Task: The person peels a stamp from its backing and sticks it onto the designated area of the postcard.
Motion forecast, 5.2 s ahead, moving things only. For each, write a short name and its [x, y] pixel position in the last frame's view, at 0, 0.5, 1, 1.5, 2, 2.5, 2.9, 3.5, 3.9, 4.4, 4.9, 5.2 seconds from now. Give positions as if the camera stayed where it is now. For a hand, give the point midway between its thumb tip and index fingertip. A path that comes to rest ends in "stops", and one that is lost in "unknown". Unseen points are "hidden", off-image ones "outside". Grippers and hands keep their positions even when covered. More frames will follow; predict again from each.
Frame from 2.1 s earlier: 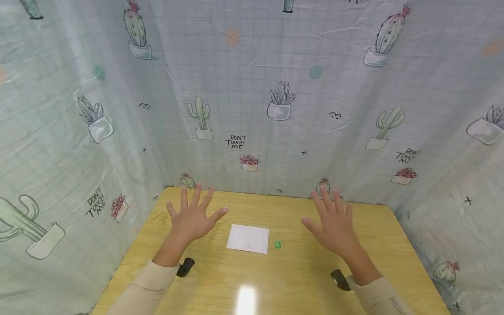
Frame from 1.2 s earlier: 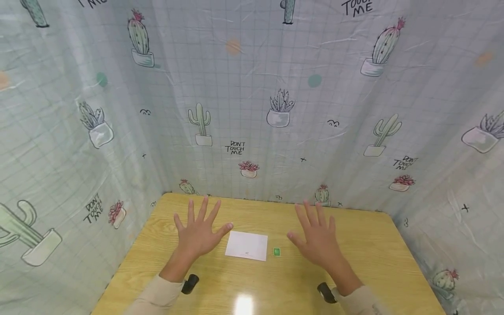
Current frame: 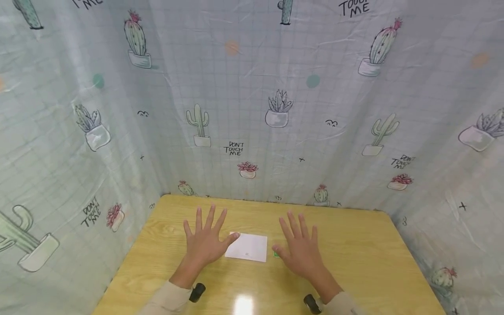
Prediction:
right hand: [275, 233] [274, 237] [273, 238] [272, 240] [273, 240] [272, 244] [271, 247] [273, 249] stops

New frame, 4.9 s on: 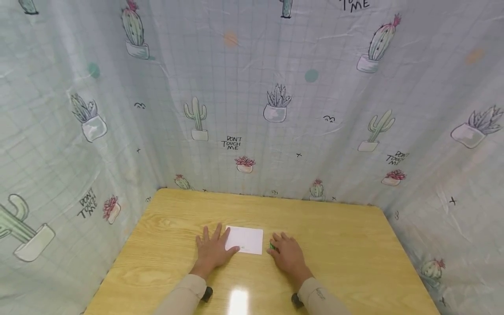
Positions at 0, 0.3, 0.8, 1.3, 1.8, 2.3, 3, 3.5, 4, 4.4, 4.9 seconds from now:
small green postage stamp: [272, 247] hidden hidden hidden [280, 225] [286, 217] [287, 212] [290, 211] [287, 216] [281, 219] [278, 222]
right hand: [268, 246] [270, 246] [274, 248] [277, 237] [277, 225] [284, 216] [289, 211] [293, 209] [288, 213] [283, 217] [279, 221]

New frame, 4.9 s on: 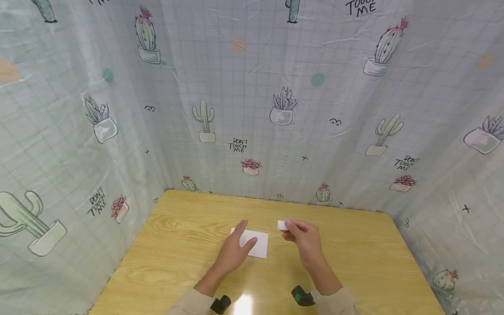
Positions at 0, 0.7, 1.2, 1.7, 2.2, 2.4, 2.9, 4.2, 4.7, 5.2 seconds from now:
small green postage stamp: [282, 225] [275, 226] [279, 226] [275, 227] [275, 228] [276, 228] [275, 230] [274, 233] [274, 229] [273, 226]
left hand: [250, 230] [270, 227] [274, 227] [273, 228] [275, 229] [274, 230] [273, 233] [272, 235] [271, 231] [271, 226]
right hand: [284, 224] [276, 224] [283, 224] [275, 234] [275, 233] [275, 233] [275, 236] [276, 239] [274, 235] [275, 232]

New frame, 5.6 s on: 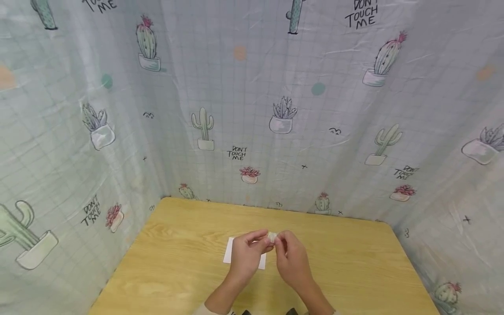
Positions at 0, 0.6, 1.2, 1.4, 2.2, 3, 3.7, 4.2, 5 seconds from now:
small green postage stamp: [272, 236] [274, 237] [269, 235] [267, 233] [263, 228] [266, 233] [272, 237] stops
small white stamp backing paper: [276, 236] [285, 233] [303, 229] [305, 238] [316, 276] stops
left hand: [268, 235] [268, 236] [263, 233] [263, 232] [258, 228] [262, 231] [269, 235] stops
right hand: [275, 243] [286, 237] [304, 232] [313, 239] [341, 256] [284, 243] [270, 242] stops

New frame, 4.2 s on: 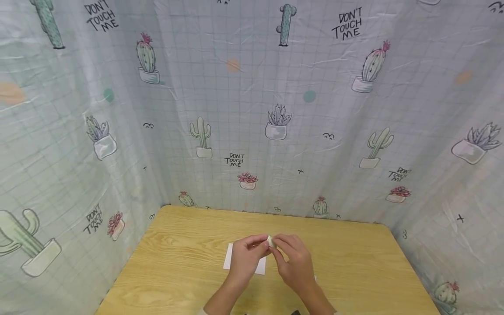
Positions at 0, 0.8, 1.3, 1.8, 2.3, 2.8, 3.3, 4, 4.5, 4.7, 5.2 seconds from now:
small green postage stamp: [270, 241] [269, 243] [273, 247] [278, 248] [282, 251] [282, 252] [280, 251] [278, 250] [275, 251] [275, 250] [271, 248]
left hand: [268, 240] [267, 241] [269, 245] [269, 249] [254, 251] [239, 255] [233, 256] stops
right hand: [270, 246] [268, 246] [271, 248] [278, 250] [283, 252] [283, 253] [280, 254] [278, 252] [276, 252] [275, 252] [271, 250]

